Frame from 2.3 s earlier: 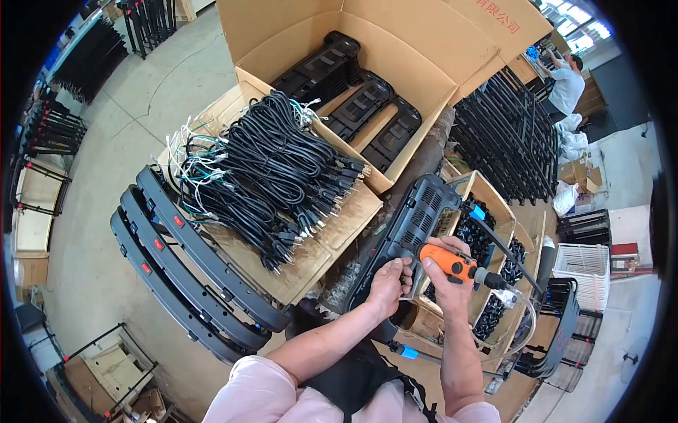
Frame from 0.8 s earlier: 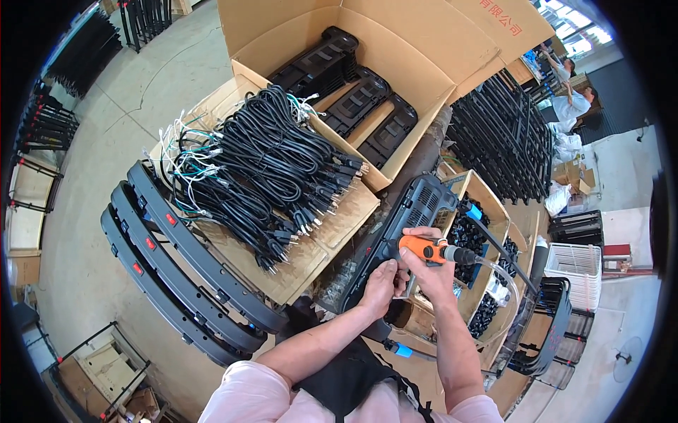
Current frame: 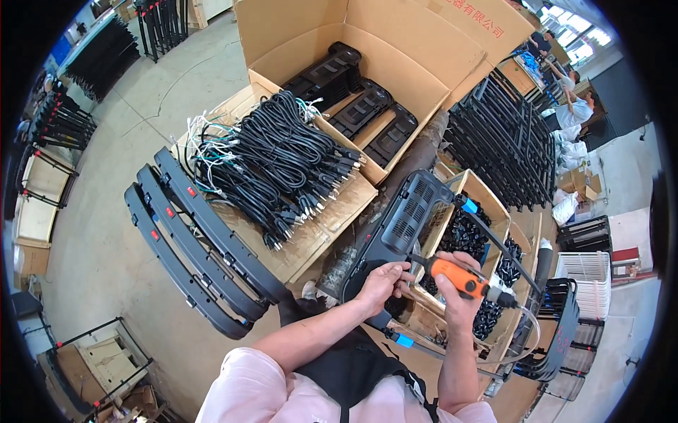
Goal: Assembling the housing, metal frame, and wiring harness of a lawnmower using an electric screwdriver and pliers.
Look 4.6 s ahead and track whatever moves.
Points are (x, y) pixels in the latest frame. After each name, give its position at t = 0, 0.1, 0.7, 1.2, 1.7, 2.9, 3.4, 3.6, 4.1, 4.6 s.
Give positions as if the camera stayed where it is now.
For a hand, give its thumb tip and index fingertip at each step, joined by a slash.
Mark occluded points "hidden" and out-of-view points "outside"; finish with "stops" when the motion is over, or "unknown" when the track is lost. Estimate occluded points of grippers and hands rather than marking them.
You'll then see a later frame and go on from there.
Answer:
orange power screwdriver: (462, 279) (466, 298) (454, 355) (435, 369) (423, 371) (415, 360) (408, 355) (402, 348) (388, 340) (404, 345)
handful of small black screws: (400, 283) (397, 296) (382, 349) (376, 346) (374, 348) (362, 336) (358, 335) (358, 335) (353, 337) (347, 332)
left hand: (401, 264)/(410, 268) (399, 274)/(410, 279) (386, 333)/(396, 337) (380, 327)/(383, 336) (378, 330)/(384, 339) (365, 316)/(372, 323) (360, 314)/(369, 321) (359, 317)/(369, 324) (349, 318)/(359, 329) (351, 312)/(359, 317)
right hand: (438, 279)/(457, 254) (447, 297)/(465, 275) (435, 356)/(452, 337) (415, 371)/(433, 354) (403, 371)/(420, 353) (394, 360)/(408, 341) (385, 355)/(396, 336) (381, 348)/(393, 328) (369, 339)/(373, 326) (380, 346)/(394, 326)

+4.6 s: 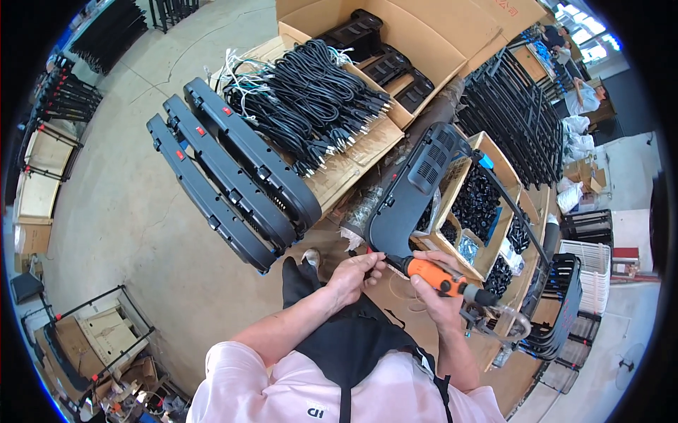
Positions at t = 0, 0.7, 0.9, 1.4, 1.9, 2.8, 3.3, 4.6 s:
orange power screwdriver: (436, 278) (447, 268) (444, 259) (425, 223) (415, 221) (475, 243) (506, 223) (500, 147)
handful of small black screws: (370, 275) (382, 260) (384, 256) (383, 262) (381, 265) (392, 242) (441, 217) (459, 197)
left hand: (375, 254)/(383, 260) (385, 239)/(396, 245) (385, 232)/(397, 239) (385, 247)/(394, 252) (385, 251)/(393, 255) (395, 219)/(406, 228) (442, 192)/(450, 202) (466, 181)/(467, 185)
right hand: (412, 279)/(425, 257) (424, 270)/(439, 245) (420, 261)/(435, 236) (402, 226)/(414, 203) (392, 225)/(398, 209) (452, 242)/(468, 219) (489, 222)/(499, 204) (488, 147)/(490, 141)

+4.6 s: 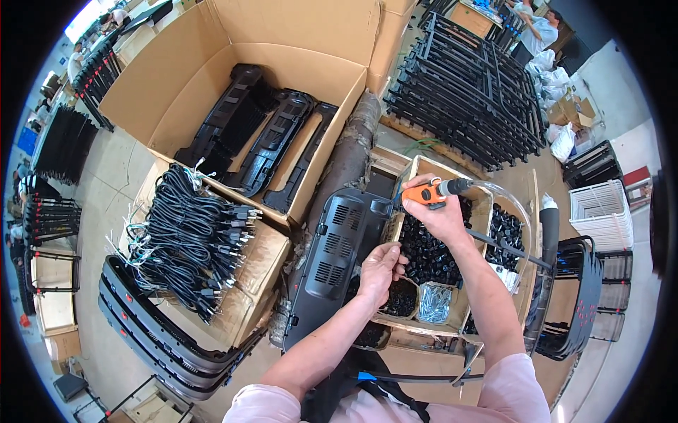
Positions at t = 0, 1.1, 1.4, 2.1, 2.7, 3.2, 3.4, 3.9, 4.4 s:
orange power screwdriver: (428, 194) (445, 210) (434, 198) (401, 172) (415, 186) (404, 197) (400, 202) (363, 185) (356, 187)
handful of small black screws: (394, 269) (389, 229) (390, 231) (390, 259) (377, 243) (361, 231) (355, 232) (369, 279) (358, 303)
left hand: (398, 247)/(403, 248) (378, 208)/(389, 208) (380, 212)/(391, 209) (393, 239)/(403, 236) (367, 219)/(377, 223) (345, 210)/(355, 210) (340, 211)/(352, 211) (361, 260)/(377, 259) (351, 283)/(366, 283)
right hand: (408, 203)/(411, 190) (420, 219)/(428, 188) (408, 205)/(416, 177) (377, 184)/(381, 171) (385, 195)/(392, 168) unknown

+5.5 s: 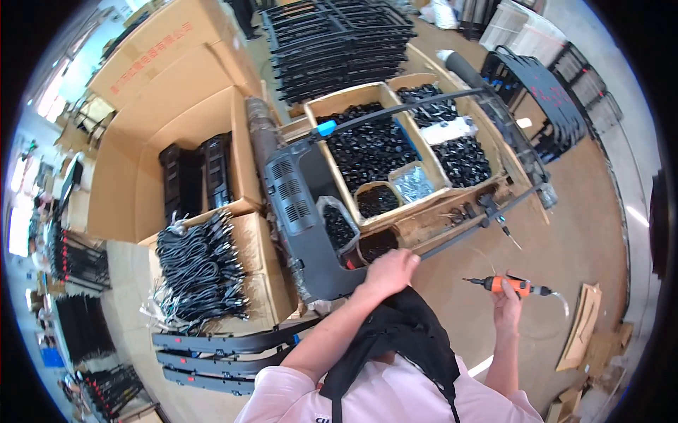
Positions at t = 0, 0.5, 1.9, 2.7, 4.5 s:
orange power screwdriver: (509, 286) (427, 235) (425, 229) stops
metal frame with vented black housing: (303, 217) (302, 218) (291, 217) (100, 354) (249, 341)
left hand: (416, 259)/(407, 254) (413, 254)/(395, 269) (388, 270)/(404, 267) outside (305, 374)/(308, 376)
right hand: (506, 283)/(511, 272) (434, 232)/(428, 232) (366, 88)/(369, 90) (480, 392)/(451, 278) (378, 360)/(384, 353)

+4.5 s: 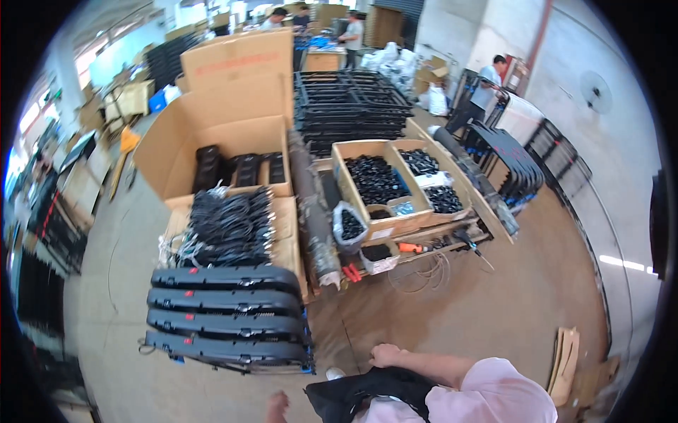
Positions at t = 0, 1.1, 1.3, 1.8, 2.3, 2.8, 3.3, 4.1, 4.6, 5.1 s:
bare black metal frame with blue clips: hidden (526, 158) (526, 158) (526, 158) (530, 161) (536, 169) (555, 210) (508, 178) (420, 183) (403, 205)
left hand: (280, 393)/(283, 395) (380, 310)/(373, 314) (406, 293)/(400, 296) (405, 287)/(403, 292) (417, 284)/(421, 290) (473, 204)/(469, 204) (550, 216)/(549, 221) (473, 183)/(469, 187) (313, 231)/(308, 237) (296, 244)/(285, 241)
right hand: (368, 363)/(372, 359) (455, 320)/(453, 323) (462, 319)/(459, 325) (512, 265)/(511, 268) (537, 180)/(539, 183) (539, 181)/(539, 188) (542, 264)/(535, 265) (553, 246)/(547, 248) (514, 200)/(511, 199) (477, 231)/(474, 229)

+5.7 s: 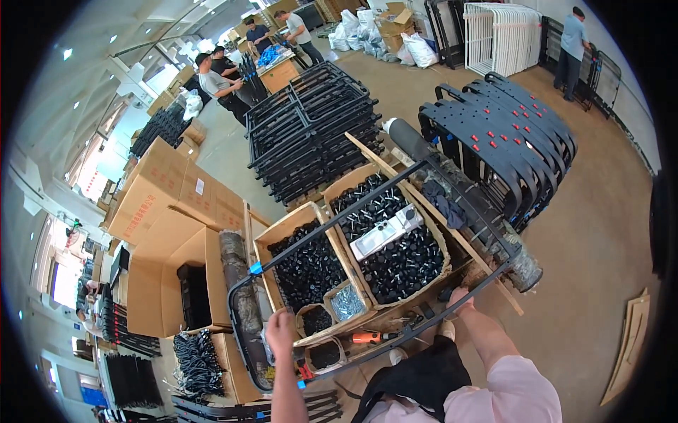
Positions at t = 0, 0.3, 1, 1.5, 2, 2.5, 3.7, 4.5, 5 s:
black pneumatic driver with blue fitting: (449, 296) (470, 320) (548, 278) (546, 278) (541, 282) (539, 283) (447, 148) stops
left hand: (285, 315)/(285, 311) (395, 271)/(398, 267) (542, 234)/(542, 239) (538, 239)/(538, 241) (536, 243)/(536, 245) (538, 241)/(538, 245) (425, 114)/(430, 122) stops
right hand: (452, 303)/(458, 296) (471, 328)/(482, 312) (533, 261)/(537, 258) (529, 264)/(538, 256) (525, 268)/(536, 260) (524, 271)/(527, 277) (429, 139)/(437, 148) (424, 145)/(433, 153) (431, 147)/(433, 148)

